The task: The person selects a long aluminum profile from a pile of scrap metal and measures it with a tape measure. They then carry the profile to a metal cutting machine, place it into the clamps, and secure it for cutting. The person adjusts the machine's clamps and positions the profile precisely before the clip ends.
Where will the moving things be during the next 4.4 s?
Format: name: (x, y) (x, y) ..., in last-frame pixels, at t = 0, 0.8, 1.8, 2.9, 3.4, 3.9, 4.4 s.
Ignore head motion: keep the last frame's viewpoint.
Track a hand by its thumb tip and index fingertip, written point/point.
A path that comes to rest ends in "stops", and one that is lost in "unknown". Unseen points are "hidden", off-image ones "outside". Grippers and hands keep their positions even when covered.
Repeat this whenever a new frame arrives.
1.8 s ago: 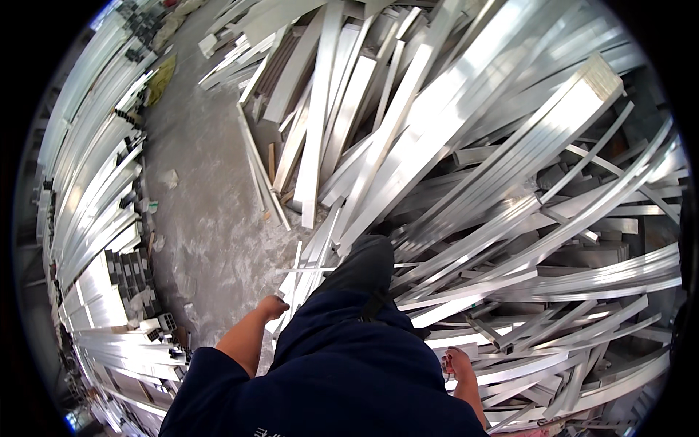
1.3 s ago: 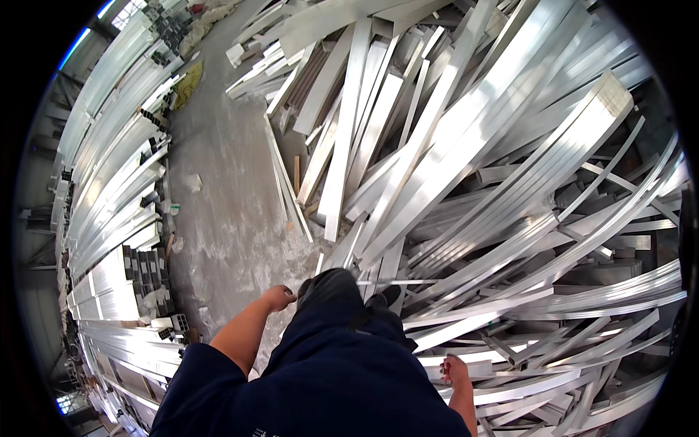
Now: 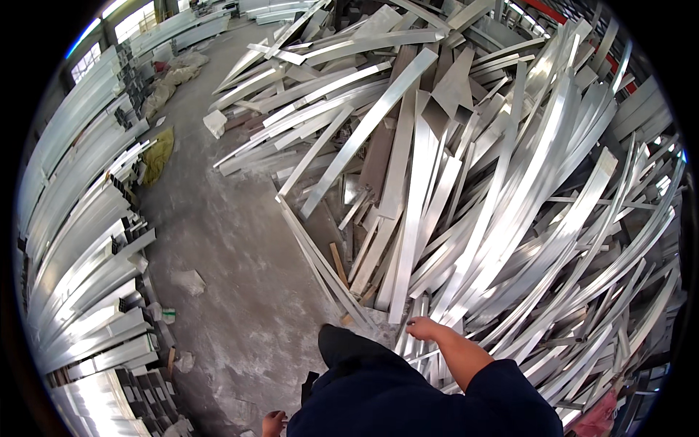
left hand: (279, 412)/(280, 413) (185, 332)/(185, 336) (149, 187)/(149, 190) (179, 126)/(178, 130) (182, 127)/(181, 130) (169, 146)/(168, 150) (163, 133)/(163, 137)
right hand: (408, 333)/(409, 331) (298, 241)/(303, 242) (250, 172)/(250, 177) (204, 166)/(201, 170) (209, 165)/(206, 169) (216, 151)/(214, 155) (237, 146)/(235, 148)

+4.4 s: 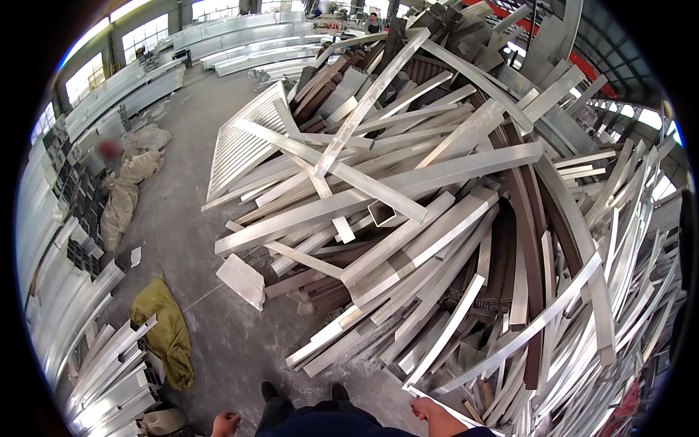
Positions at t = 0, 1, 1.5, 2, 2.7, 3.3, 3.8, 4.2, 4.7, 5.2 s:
left hand: (240, 417)/(239, 418) (149, 353)/(151, 356) (140, 302)/(139, 304) (155, 231)/(156, 235) (167, 212)/(167, 216) (156, 207)/(158, 210) (157, 214)/(158, 216) (158, 214)/(158, 217) (161, 218)/(161, 222) (163, 223)/(164, 225)
right hand: (410, 406)/(413, 412) (264, 327)/(269, 330) (244, 277)/(246, 283) (238, 305)/(235, 311) (186, 285)/(184, 288) (191, 294)/(186, 298) (195, 287)/(191, 291) (192, 292)/(188, 296) (192, 297)/(189, 301) (194, 300)/(190, 305)

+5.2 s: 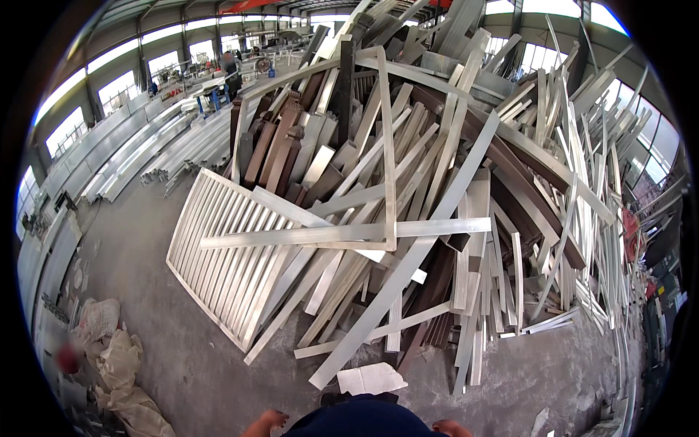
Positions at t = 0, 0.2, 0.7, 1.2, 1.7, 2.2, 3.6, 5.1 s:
left hand: (290, 419)/(287, 418) (286, 422)/(287, 415) (290, 417)/(286, 420) (288, 421)/(284, 420) (286, 420)/(288, 416) (287, 415)/(284, 417) (289, 410)/(283, 410) (530, 420)/(526, 416)
right hand: (431, 426)/(432, 433) (431, 426)/(432, 433) (431, 425)/(431, 430) (426, 425)/(427, 431) (427, 427)/(428, 433) (423, 428)/(424, 435) (422, 430)/(423, 436) (536, 424)/(536, 411)

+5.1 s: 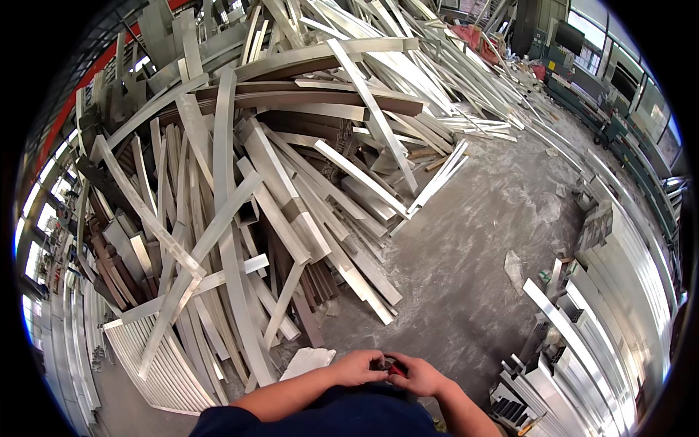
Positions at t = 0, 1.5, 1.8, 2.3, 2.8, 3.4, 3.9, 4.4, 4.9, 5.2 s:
long silver rectangular aluminum profile: (323, 204) (323, 204) (323, 204) (323, 204) (316, 199) (325, 164) (343, 174) (342, 172) (347, 179) (351, 189)
red tape measure: (396, 370) (476, 180) (457, 164) (433, 154) (410, 140) (384, 126) (373, 131) (347, 137) (373, 136) (428, 141)
left hand: (385, 373)/(380, 368) (348, 220)/(343, 229) (351, 222)/(348, 234) (341, 198)/(335, 210) (345, 200)/(342, 209) (349, 142)/(348, 149) (381, 150)/(379, 162) (382, 150)/(383, 165) (383, 154)/(383, 167) (374, 150)/(375, 164)
right hand: (393, 378)/(390, 355) (467, 176)/(468, 181) (448, 161)/(449, 165) (426, 154)/(427, 157) (410, 147)/(410, 150) (378, 126)/(378, 129) (365, 129)/(366, 132) (339, 136)/(340, 139) (366, 135)/(367, 139) (418, 141)/(421, 146)

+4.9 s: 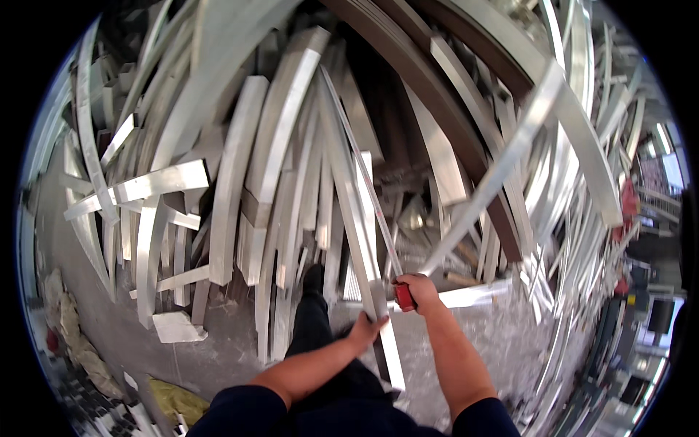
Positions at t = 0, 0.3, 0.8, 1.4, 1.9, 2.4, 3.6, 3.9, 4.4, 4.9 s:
long silver rectangular aluminum profile: (356, 224) (354, 249) (358, 254) (359, 260) (367, 205) (400, 225) (495, 280) (526, 293) (550, 307) (600, 279)
red tape measure: (404, 296) (425, 394) (418, 408) (436, 394) (404, 414) outside outside outside outside (538, 422)
left hand: (387, 317)/(373, 317) (381, 307)/(370, 305) (390, 305)/(380, 302) (394, 306)/(394, 304) (437, 278)/(437, 277) (453, 250)/(444, 253) (527, 320)/(522, 322) (551, 337)/(548, 337) (574, 330)/(573, 328) (614, 317)/(613, 314)
right hand: (400, 281)/(395, 286) (423, 377)/(416, 381) (416, 392)/(410, 396) (439, 378)/(435, 374) (407, 405)/(403, 402) outside outside outside (529, 434)/(525, 435) (541, 420)/(538, 420)

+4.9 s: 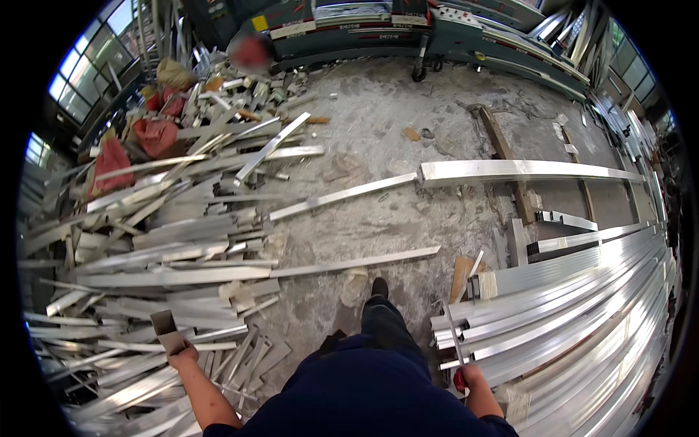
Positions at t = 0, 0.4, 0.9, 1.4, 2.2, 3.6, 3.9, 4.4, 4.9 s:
long silver rectangular aluminum profile: (169, 334) (146, 219) (211, 58) (281, 28) outside outside outside outside outside
red tape measure: (461, 380) (479, 230) (475, 189) (439, 106) (416, 67) (389, 34) (393, 31) hidden hidden
left hand: (168, 348)/(171, 341) (165, 215)/(170, 220) (239, 95)/(231, 100) (297, 60)/(285, 63) (316, 8)/(311, 6) outside outside outside outside
right hand: (463, 368)/(462, 372) (475, 219)/(473, 223) (471, 187)/(469, 191) (438, 101)/(443, 106) (411, 63)/(416, 68) (391, 31)/(392, 36) (394, 29)/(396, 33) (405, 38)/(405, 40) (407, 31)/(409, 33)

